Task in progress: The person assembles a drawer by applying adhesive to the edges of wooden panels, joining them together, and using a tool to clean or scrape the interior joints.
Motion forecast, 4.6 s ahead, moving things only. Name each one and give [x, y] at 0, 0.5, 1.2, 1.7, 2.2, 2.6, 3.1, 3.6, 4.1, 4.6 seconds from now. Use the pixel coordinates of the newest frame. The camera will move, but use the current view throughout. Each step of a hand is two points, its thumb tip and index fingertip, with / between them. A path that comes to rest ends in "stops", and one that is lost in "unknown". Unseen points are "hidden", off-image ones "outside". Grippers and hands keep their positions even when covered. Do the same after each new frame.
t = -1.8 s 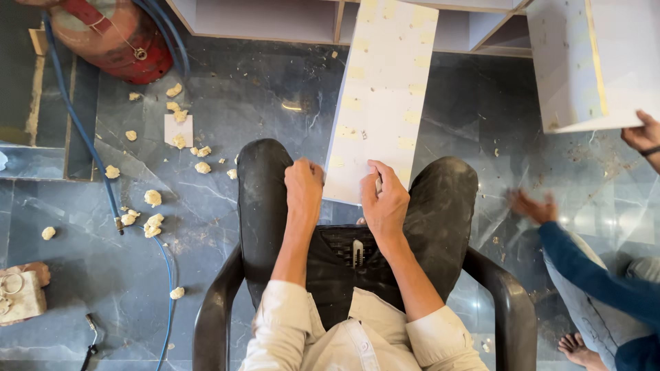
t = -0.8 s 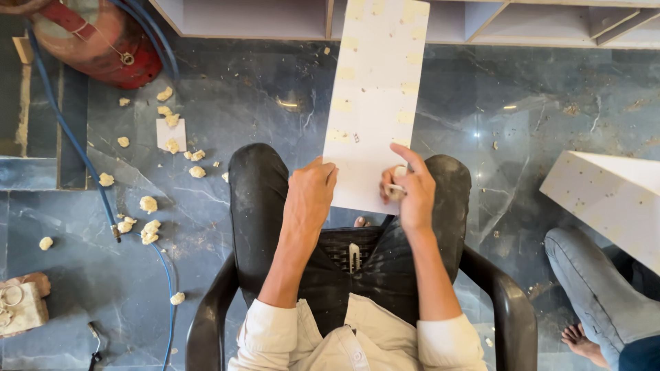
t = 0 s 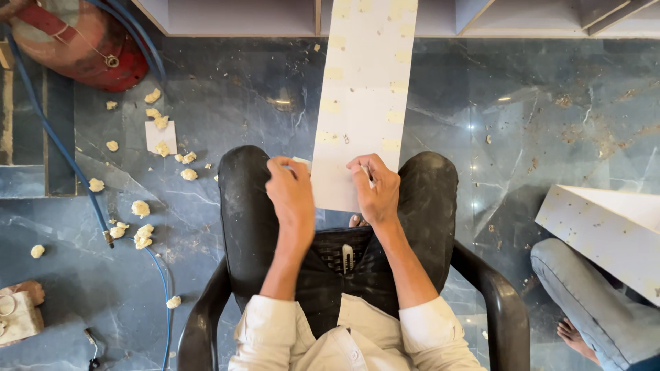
white laminated drawer box: [366, 100] [361, 106] [364, 102] [366, 101] [366, 104] [365, 105] [363, 104] [359, 116] [365, 114] [365, 112]
left hand: [295, 166]/[293, 169] [290, 129]/[282, 132] [337, 143]/[334, 142] [339, 143]/[328, 150] [340, 141]/[328, 144] [329, 135]/[319, 140] [295, 142]/[305, 154] [281, 120]/[277, 122] [365, 153]/[346, 123] [338, 114]/[335, 108]
right hand: [356, 166]/[353, 167] [347, 162]/[360, 140] [378, 160]/[363, 150] [371, 153]/[363, 157] [365, 153]/[366, 135] [367, 155]/[362, 141] [364, 159]/[366, 171] [366, 170]/[371, 143] [370, 162]/[360, 167] [381, 173]/[368, 156]

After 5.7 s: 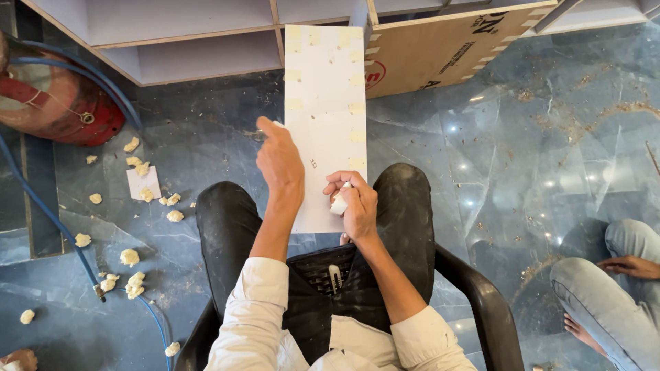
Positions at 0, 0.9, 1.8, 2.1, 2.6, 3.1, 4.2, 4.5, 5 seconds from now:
crumpled wad of masking tape: [340, 201] [336, 187] [336, 190] [334, 189] [333, 189] [328, 187] [336, 191] [335, 192] [332, 195]
left hand: [284, 131]/[274, 130] [307, 151]/[303, 148] [298, 101]/[292, 108] [304, 105]/[295, 111] [268, 103]/[263, 112] [264, 121]/[250, 124] [297, 74]/[290, 80] [295, 81]/[295, 82] [291, 80]/[283, 68]
right hand: [346, 188]/[331, 179] [329, 185]/[357, 147] [339, 178]/[328, 184] [338, 178]/[326, 184] [338, 178]/[324, 179] [326, 184]/[351, 145] [331, 178]/[323, 188] [331, 180]/[322, 190] [327, 186]/[319, 193]

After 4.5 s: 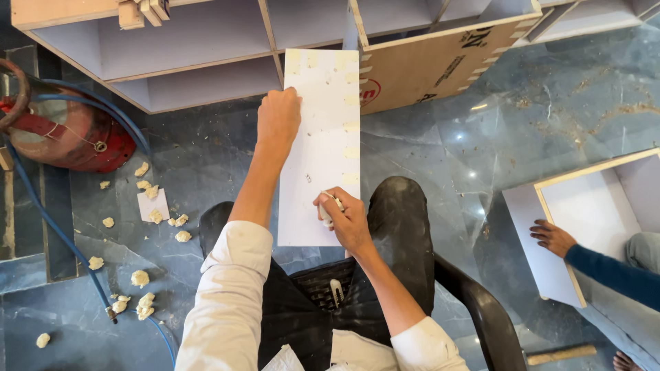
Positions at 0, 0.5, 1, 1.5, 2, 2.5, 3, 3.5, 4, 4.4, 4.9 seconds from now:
white laminated drawer box: [321, 146] [321, 148] [318, 148] [317, 143] [315, 145] [317, 152] [311, 163] [311, 170] stops
crumpled wad of masking tape: [329, 208] [326, 211] [330, 207] [334, 200] [332, 206] [337, 219] [336, 224] [325, 214] [335, 211] stops
left hand: [288, 101]/[289, 102] [285, 100]/[277, 89] [269, 110]/[269, 116] [272, 128]/[249, 112] [325, 183]/[306, 150] [287, 191]/[288, 204] [288, 206]/[287, 218] [276, 187]/[271, 183] [270, 104]/[269, 101] [278, 93]/[271, 100] [275, 98]/[270, 93]
right hand: [324, 197]/[316, 206] [320, 203]/[314, 209] [323, 201]/[317, 208] [321, 201]/[341, 160] [338, 194]/[328, 193] [335, 213]/[331, 215] [344, 204]/[333, 221] [322, 201]/[323, 174] [336, 217]/[320, 186] [334, 215]/[315, 194] [333, 213]/[316, 197]

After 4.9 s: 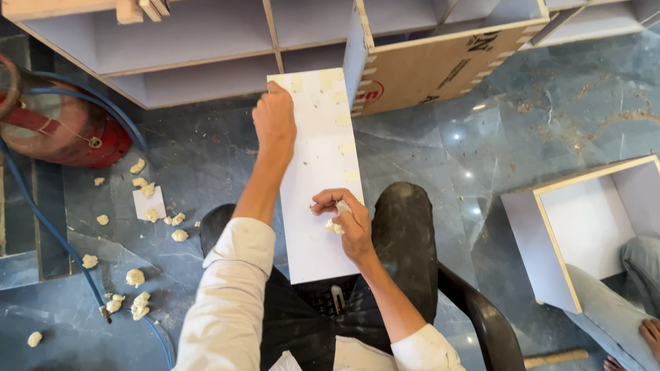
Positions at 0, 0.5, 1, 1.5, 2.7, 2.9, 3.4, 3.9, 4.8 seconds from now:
crumpled wad of masking tape: [337, 218] [340, 216] [340, 216] [341, 211] [329, 169] stops
left hand: [278, 99]/[273, 94] [258, 104]/[258, 113] [259, 113]/[261, 118] [239, 136]/[243, 142] [272, 92]/[275, 86] [271, 82]/[272, 82] [274, 81]/[272, 77] [240, 48]/[239, 54] [280, 83]/[276, 80]
right hand: [338, 218]/[321, 202] [342, 214]/[326, 201] [339, 222]/[337, 175] [339, 205]/[339, 172] [329, 152]/[323, 161] [328, 152]/[321, 162] [329, 150]/[323, 161] [331, 147]/[323, 157] [327, 155]/[319, 168]

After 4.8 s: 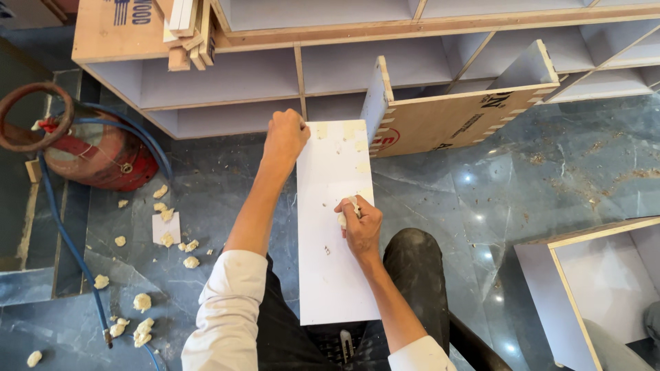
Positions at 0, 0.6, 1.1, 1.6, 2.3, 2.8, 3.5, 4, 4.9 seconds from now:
left hand: [304, 129]/[301, 125] [301, 134]/[301, 128] [268, 149]/[265, 159] [326, 198]/[322, 185] [314, 141]/[319, 134] [320, 127]/[321, 127] [299, 100]/[288, 94] [341, 163]/[334, 151] [343, 139]/[346, 131]

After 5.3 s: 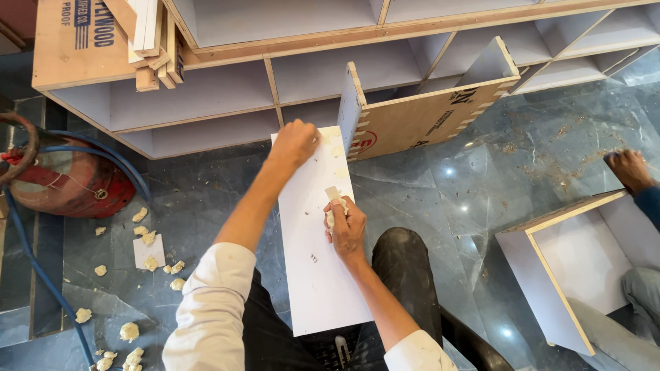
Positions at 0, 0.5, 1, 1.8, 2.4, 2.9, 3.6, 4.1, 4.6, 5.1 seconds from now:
white laminated drawer box: [320, 229] [320, 228] [316, 231] [319, 228] [318, 228] [318, 229] [317, 230] [319, 228] [306, 225] [306, 225]
crumpled wad of masking tape: [334, 212] [335, 212] [334, 212] [339, 211] [337, 211] [336, 212] [336, 212] [345, 203] [305, 242] [300, 247]
left hand: [317, 139]/[315, 137] [320, 138]/[317, 134] [307, 102]/[297, 100] [327, 145]/[323, 139] [324, 139]/[322, 136] [324, 136]/[325, 129] [319, 117]/[316, 110] [339, 245]/[343, 208] [286, 226]/[294, 230] [285, 251]/[287, 221]
right hand: [335, 200]/[325, 214] [336, 200]/[327, 213] [332, 200]/[324, 196] [341, 200]/[331, 208] [339, 201]/[329, 209] [338, 200]/[328, 210] [339, 200]/[327, 208] [357, 197]/[336, 184] [315, 242]/[302, 227] [319, 232]/[317, 215]

